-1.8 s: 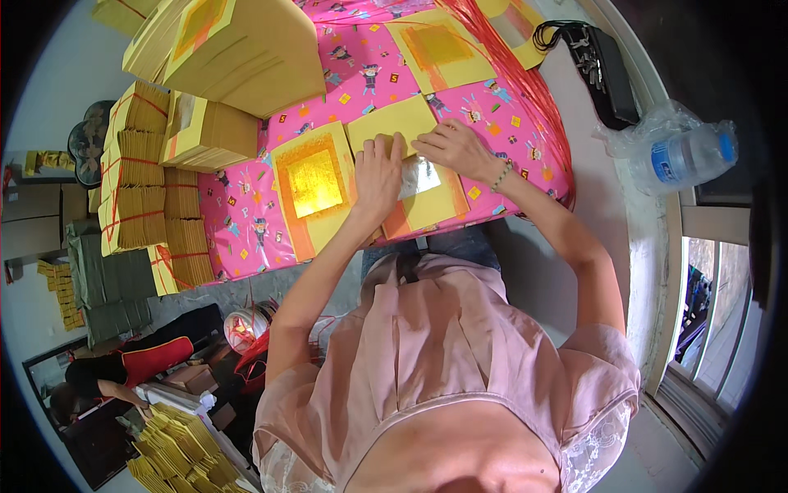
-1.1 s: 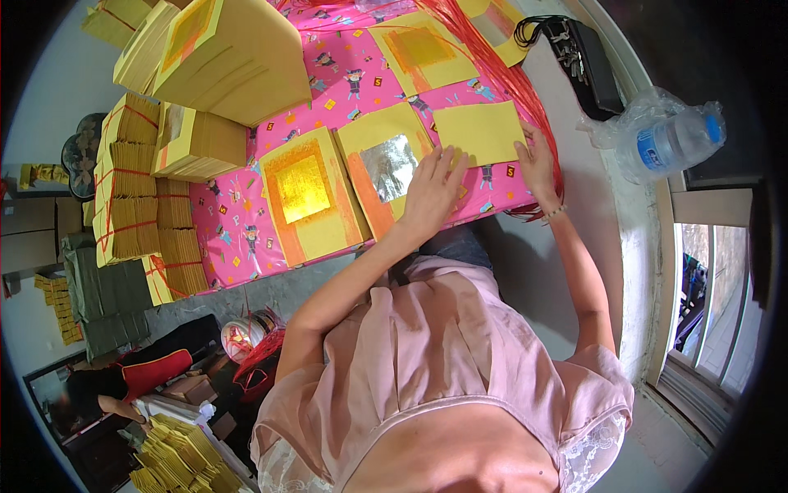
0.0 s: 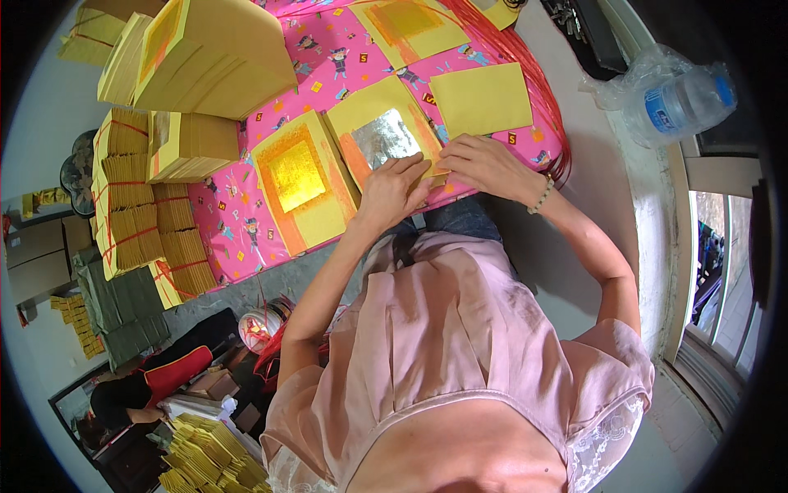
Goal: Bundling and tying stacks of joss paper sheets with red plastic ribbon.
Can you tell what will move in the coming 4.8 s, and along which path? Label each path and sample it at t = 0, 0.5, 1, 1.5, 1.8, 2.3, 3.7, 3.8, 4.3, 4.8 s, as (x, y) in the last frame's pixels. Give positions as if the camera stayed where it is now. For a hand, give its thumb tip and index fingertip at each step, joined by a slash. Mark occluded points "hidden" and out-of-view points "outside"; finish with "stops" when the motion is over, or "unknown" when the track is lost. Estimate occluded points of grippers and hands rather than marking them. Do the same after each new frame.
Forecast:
sheaf of silver-foil yellow joss paper: (387, 143) (386, 143) (387, 137) (385, 134) (389, 135) (370, 116) (361, 171) (364, 174) (378, 185) (392, 197)
left hand: (430, 189)/(424, 162) (405, 185)/(405, 152) (364, 162)/(364, 147) (351, 145)/(357, 140) (393, 194)/(386, 162) (420, 173)/(376, 107) (290, 212)/(285, 146) (327, 211)/(310, 142) (370, 198)/(365, 162) (379, 210)/(376, 170)
right hand: (456, 179)/(449, 164) (443, 152)/(441, 145) (432, 102)/(435, 99) (430, 174)/(456, 163) (430, 150)/(429, 150) (405, 100)/(390, 113) (388, 121)/(380, 103) (382, 135)/(377, 120) (390, 132)/(386, 127) (388, 142)/(391, 142)

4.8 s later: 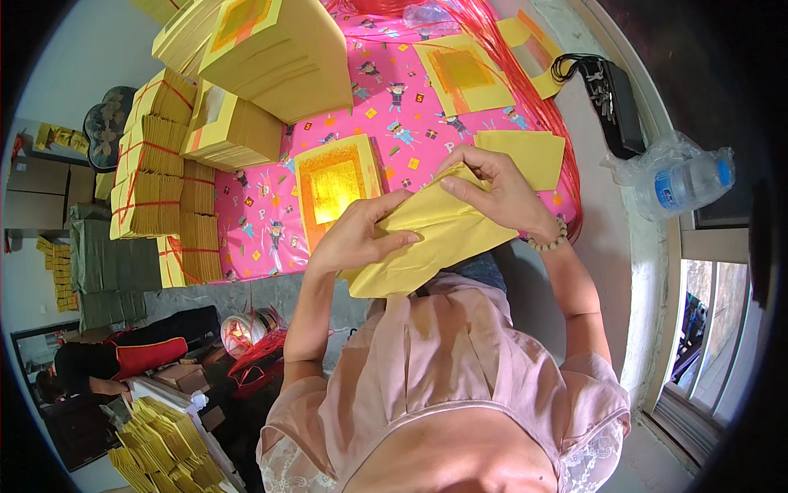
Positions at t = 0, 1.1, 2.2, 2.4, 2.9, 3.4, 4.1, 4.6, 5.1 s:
sheaf of silver-foil yellow joss paper: (432, 230) (436, 218) (437, 218) (438, 217) (445, 222) (455, 226) (474, 208) (473, 195) (472, 193)
left hand: (420, 240)/(423, 204) (418, 218)/(421, 193) (424, 220)/(427, 191) (427, 219)/(428, 187) (445, 206)/(445, 179) (468, 206)/(469, 170) (425, 199)/(422, 189) (413, 163)/(410, 148) (410, 164)/(407, 144)
right hand: (445, 181)/(445, 182) (461, 172)/(467, 156) (461, 173)/(470, 167) (461, 168)/(470, 166) (483, 143)/(493, 146) (502, 156)/(492, 142) (528, 162)/(521, 143) (537, 182)/(539, 164) (537, 182)/(545, 161)

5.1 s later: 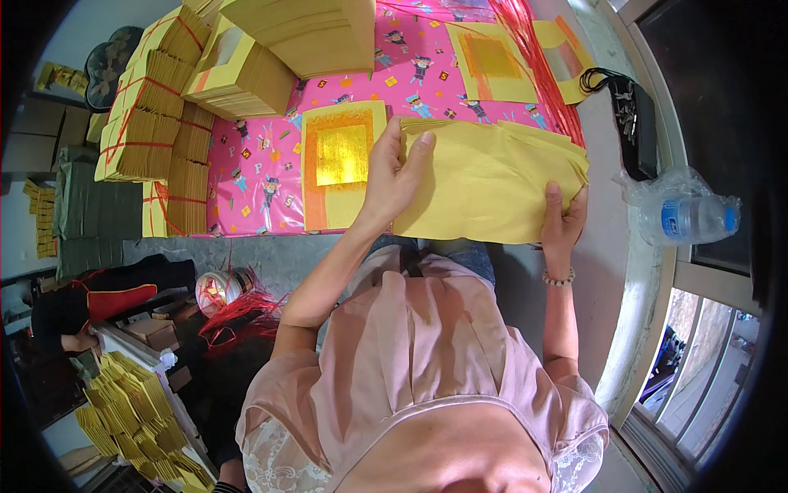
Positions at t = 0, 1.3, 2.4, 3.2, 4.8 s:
sheaf of silver-foil yellow joss paper: (489, 180) (456, 229) (428, 222) (415, 172) (421, 176)
left hand: (432, 138)/(431, 117) (440, 182)/(433, 145) (413, 164)/(395, 115) (401, 170)/(391, 154) (395, 163)/(387, 145)
right hand: (553, 182)/(563, 164) (449, 169)/(449, 158) (431, 161)/(418, 145) (448, 116)/(438, 102) (451, 189)/(443, 163)

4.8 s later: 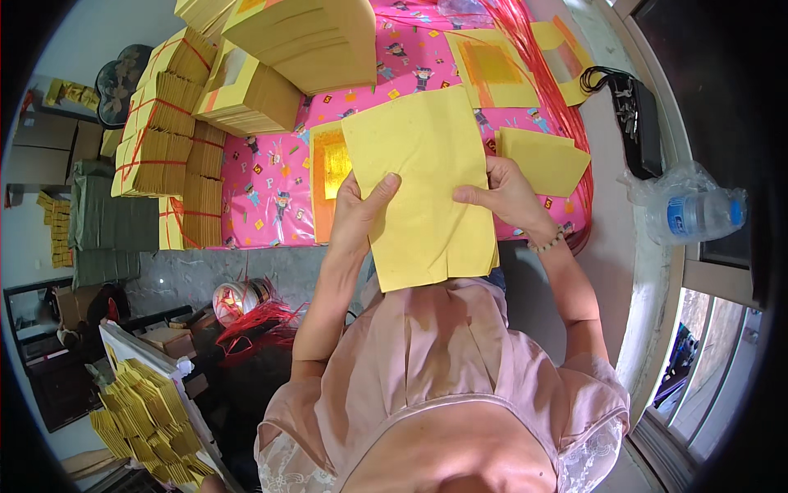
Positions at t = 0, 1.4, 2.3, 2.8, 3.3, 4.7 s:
sheaf of silver-foil yellow joss paper: (424, 187) (460, 205) (445, 208) (460, 209) (449, 210) (464, 243)
left hand: (397, 176)/(390, 159) (465, 224)/(455, 183) (444, 202)/(437, 184) (431, 204)/(436, 184) (442, 203)/(453, 197) (423, 209)/(434, 207)
right hand: (453, 199)/(445, 174) (473, 208)/(468, 185) (482, 192)/(486, 187) (491, 201)/(497, 190) (482, 229)/(487, 220) (487, 214)/(480, 213)

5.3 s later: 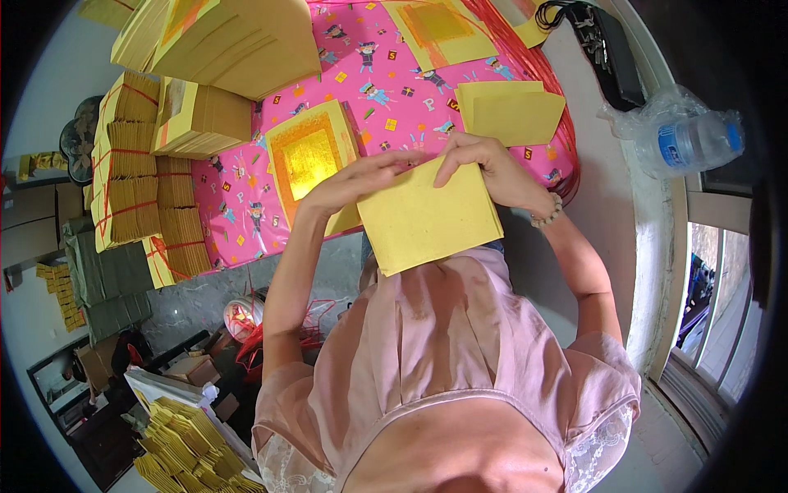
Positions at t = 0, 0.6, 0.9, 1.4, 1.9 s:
sheaf of silver-foil yellow joss paper: (431, 213) (422, 172) (421, 167) (419, 159) (416, 157)
left hand: (392, 181)/(417, 165) (411, 169)/(414, 150) (397, 165)/(401, 143) (394, 161)/(395, 136) (396, 162)/(391, 137)
right hand: (448, 178)/(439, 178) (447, 141)/(438, 92) (444, 149)/(440, 90) (440, 143)/(444, 130) (433, 146)/(445, 136)

